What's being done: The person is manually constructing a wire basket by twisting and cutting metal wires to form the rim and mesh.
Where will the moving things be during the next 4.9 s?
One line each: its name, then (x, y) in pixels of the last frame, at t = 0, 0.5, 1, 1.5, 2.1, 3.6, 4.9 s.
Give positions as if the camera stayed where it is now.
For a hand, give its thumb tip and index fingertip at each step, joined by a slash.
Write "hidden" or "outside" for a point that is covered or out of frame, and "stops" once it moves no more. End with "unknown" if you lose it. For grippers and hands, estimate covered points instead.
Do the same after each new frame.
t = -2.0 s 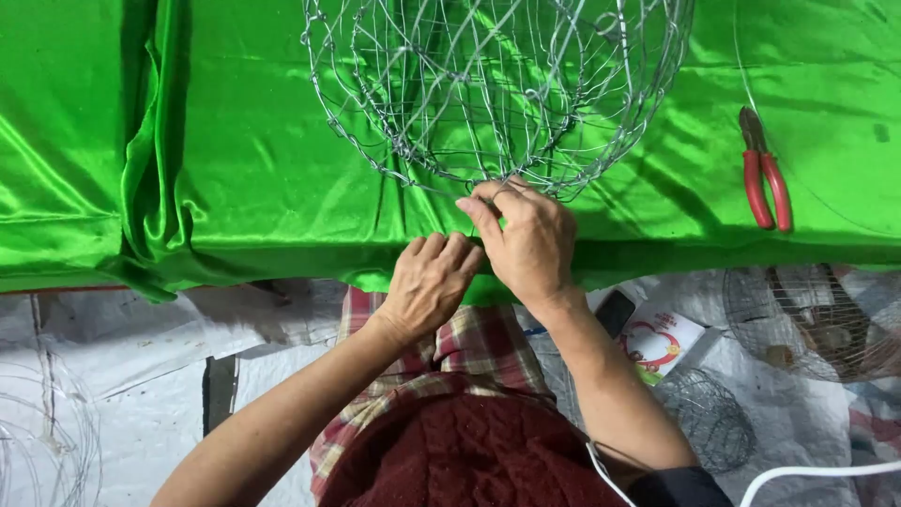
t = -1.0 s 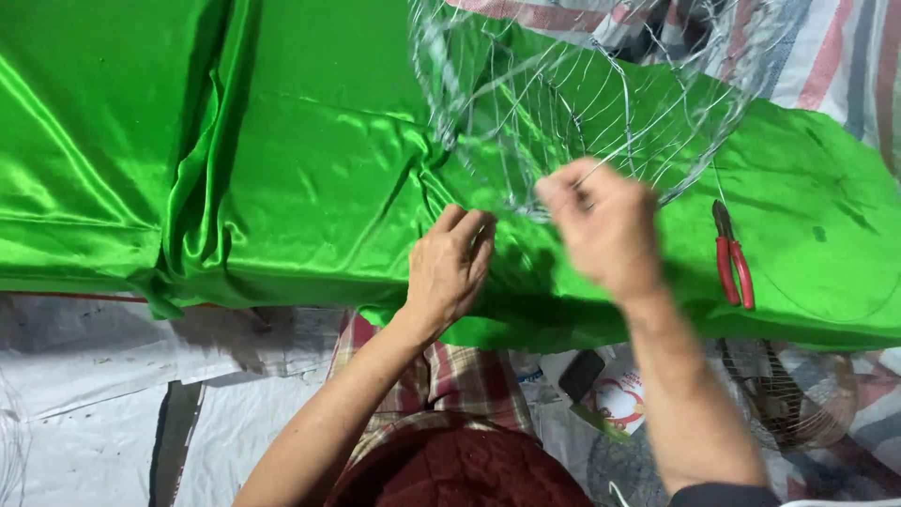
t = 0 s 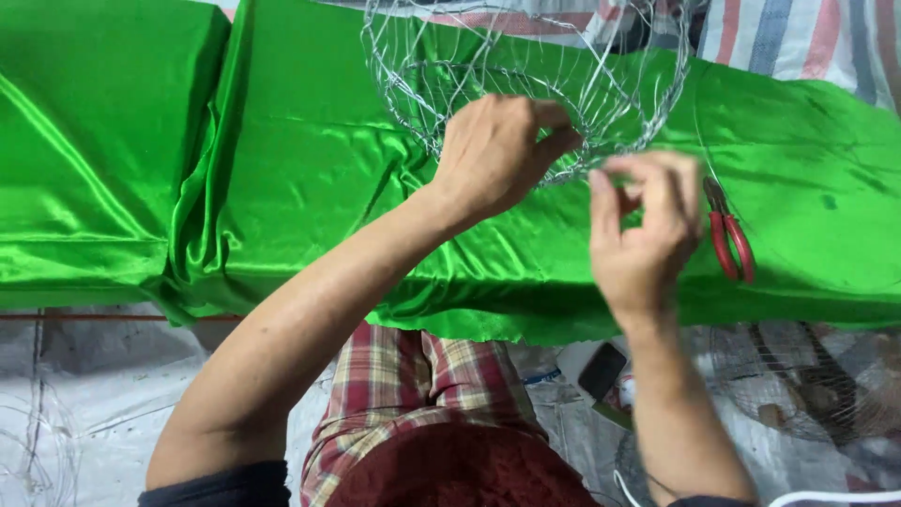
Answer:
silver wire basket: (527, 49) (551, 61) (549, 63) (559, 48) (597, 60) (598, 75) (524, 96)
red-handled cutting pliers: (725, 225) (725, 225) (723, 216) (727, 234) (564, 257) (581, 224) (605, 246)
left hand: (569, 141)/(559, 139) (578, 146)/(583, 144) (547, 172)/(550, 175) (552, 55)/(560, 73) (589, 104)/(577, 115) (583, 102)/(573, 118) (645, 82)/(634, 73)
right hand: (599, 164)/(605, 157) (523, 199)/(516, 177) (699, 233)/(731, 224) (738, 254)/(725, 248) (604, 286)/(554, 263) (592, 237)/(613, 252) (579, 281)/(584, 285)

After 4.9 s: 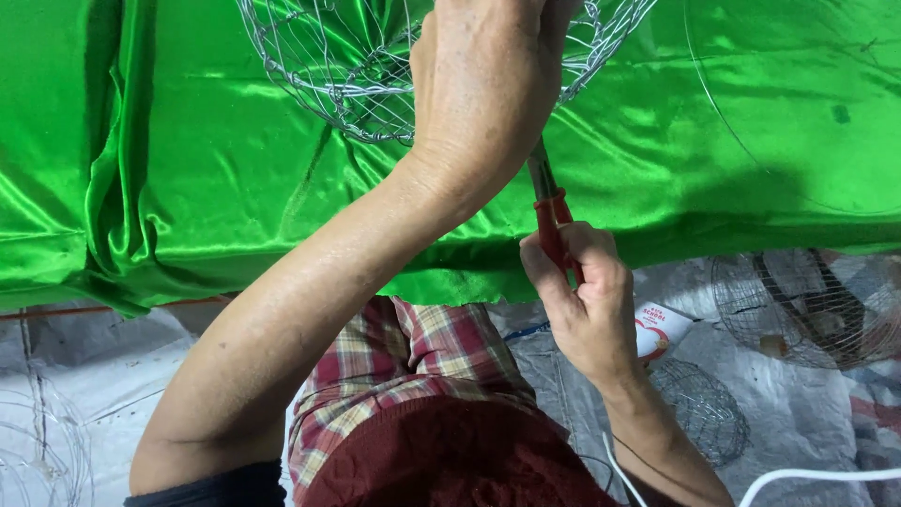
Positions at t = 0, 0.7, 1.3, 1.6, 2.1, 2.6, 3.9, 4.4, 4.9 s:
silver wire basket: (415, 35) (439, 39) (435, 17) outside outside outside (355, 61) (382, 94) (330, 117)
red-handled cutting pliers: (552, 211) (573, 219) (577, 210) (559, 207) (535, 190) (547, 223) stops
left hand: outside (580, 35)/(571, 18) (546, 9)/outside outside outside outside outside (399, 96)/(399, 96) (349, 65)/outside
right hand: (524, 254)/(534, 257) (585, 244)/(588, 251) (565, 258)/(583, 266) (543, 244)/(560, 246) (534, 205)/(553, 180) (540, 65)/outside (414, 263)/outside outside (411, 43)/outside

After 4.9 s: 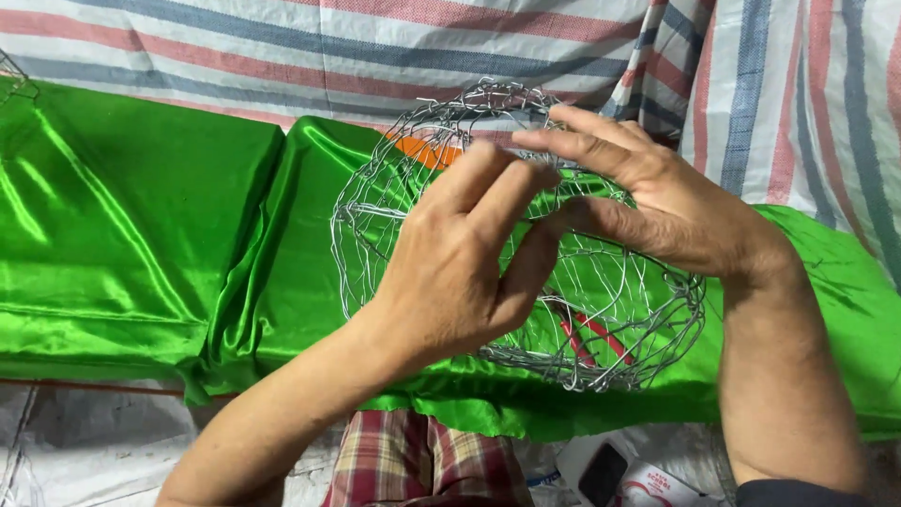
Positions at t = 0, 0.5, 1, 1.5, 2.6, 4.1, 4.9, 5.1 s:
silver wire basket: (521, 237) (514, 224) (521, 208) (529, 198) (566, 190) (505, 168) (509, 181) (504, 185)
left hand: (554, 219)/(554, 184) (518, 330)/(507, 252) (533, 306)/(535, 215) (554, 271)/(562, 194) (609, 106)/(579, 106) (524, 190)/(534, 159) (517, 220)/(503, 209) (518, 230)/(504, 213)
right hand: (577, 213)/(527, 144) (560, 195)/(531, 138) (574, 183)/(539, 136) (582, 171)/(543, 124) (548, 358)/(639, 269) (520, 259)/(511, 257) (522, 264)/(508, 265) (513, 265)/(502, 267)

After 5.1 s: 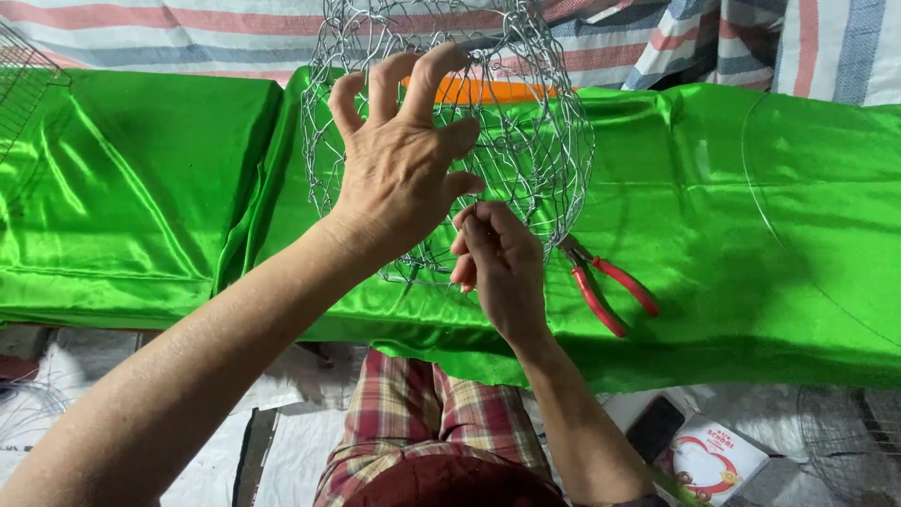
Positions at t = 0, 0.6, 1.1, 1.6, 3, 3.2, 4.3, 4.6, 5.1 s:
silver wire basket: (450, 130) (435, 125) (437, 124) (404, 134) (373, 142) (360, 140) (360, 125) stops
red-handled cutting pliers: (595, 276) (595, 276) (595, 276) (576, 250) (502, 250) (505, 253) (557, 217) (565, 218) (521, 232)
left hand: (477, 181)/(454, 163) (461, 197)/(436, 184) (469, 192)/(441, 194) (457, 211)/(434, 207) (429, 220)/(408, 169) (421, 229)/(388, 192) (424, 213)/(399, 167) (422, 215)/(396, 168) (421, 219)/(412, 180)
right hand: (467, 223)/(456, 226) (464, 232)/(450, 223) (483, 246)/(478, 234) (571, 269)/(589, 262) (529, 290)/(500, 268) (519, 298)/(491, 276) (561, 261)/(588, 284) (573, 275)/(586, 292) (512, 294)/(527, 288)

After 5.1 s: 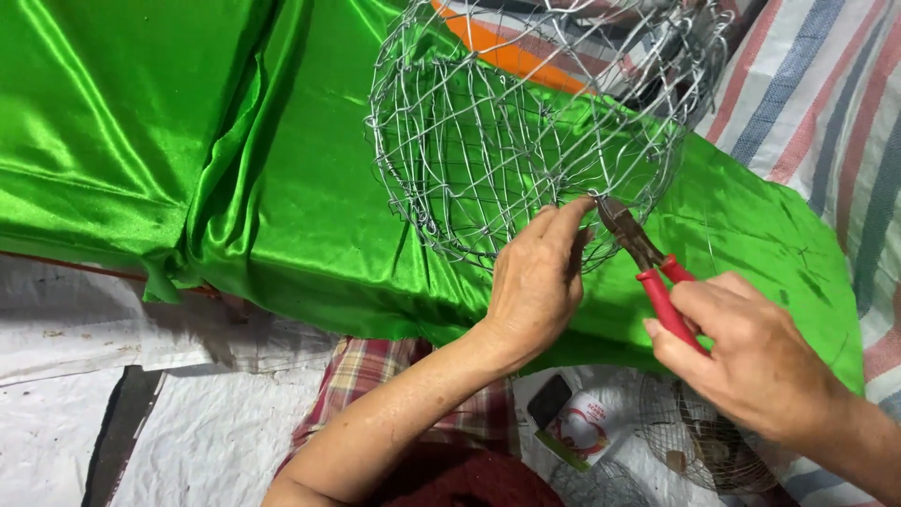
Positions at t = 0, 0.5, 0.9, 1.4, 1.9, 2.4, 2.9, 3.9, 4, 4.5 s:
silver wire basket: (542, 115) (557, 127) (566, 135) (565, 134) (573, 136) (577, 138) (572, 138) (575, 139) (575, 140) (565, 136)
red-handled cutting pliers: (662, 276) (644, 287) (636, 281) (625, 275) (612, 285) (620, 284) (622, 284) (627, 278) (626, 276) (626, 271)
left hand: (577, 239)/(586, 197) (595, 241)/(590, 188) (596, 248)/(597, 193) (593, 249)/(596, 191) (593, 248)/(594, 193) (591, 244)/(595, 195) (579, 244)/(585, 193) (574, 236)/(596, 187) (573, 235)/(592, 189) (545, 230)/(533, 190)
right hand: (656, 337)/(675, 335) (681, 328)/(630, 309) (672, 328)/(622, 297) (676, 313)/(623, 279) (663, 314)/(652, 341) (662, 308)/(653, 333) (633, 311)/(624, 322) (650, 307)/(625, 317) (644, 305)/(625, 320) (624, 306)/(646, 319)

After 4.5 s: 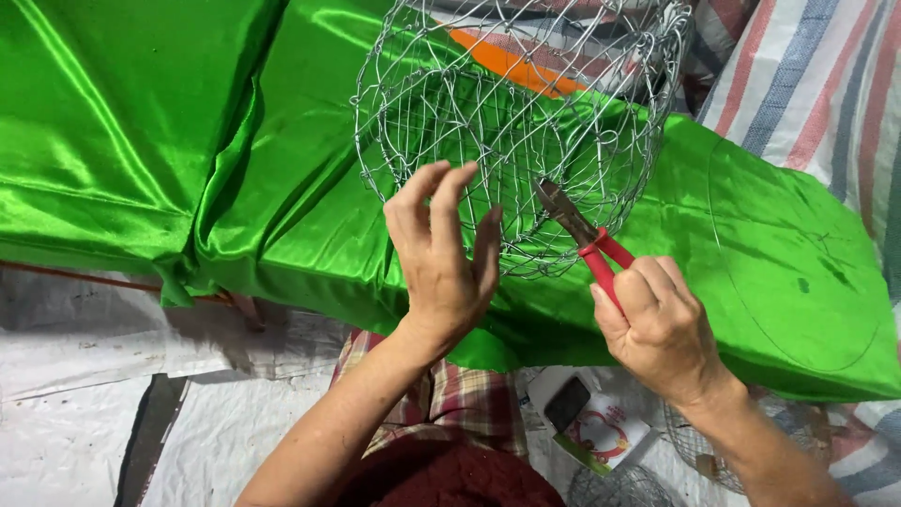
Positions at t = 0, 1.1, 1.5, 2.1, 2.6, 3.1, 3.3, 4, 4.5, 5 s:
silver wire basket: (517, 115) (527, 127) (527, 127) (529, 129) (560, 114) (553, 97) (555, 93) (541, 83) (539, 82) (524, 102)
red-handled cutting pliers: (597, 248) (550, 313) (532, 304) (533, 289) (584, 273) (609, 248) (621, 238) (644, 256) (575, 258) (538, 277)
left hand: (498, 205)/(475, 163) (445, 259)/(433, 243) (460, 254)/(458, 238) (492, 254)/(477, 242) (532, 202)/(518, 208) (550, 164)/(540, 173) (553, 161)/(547, 165) (572, 138)/(556, 140) (558, 142)/(544, 148) (539, 200)/(533, 186)
right hand: (597, 283)/(621, 296) (563, 344)/(544, 336) (543, 331)/(537, 340) (535, 314)/(561, 321) (597, 307)/(610, 321) (611, 284)/(630, 301) (626, 273)/(646, 290) (638, 311)/(642, 305) (577, 296)/(570, 304) (552, 301)/(535, 296)

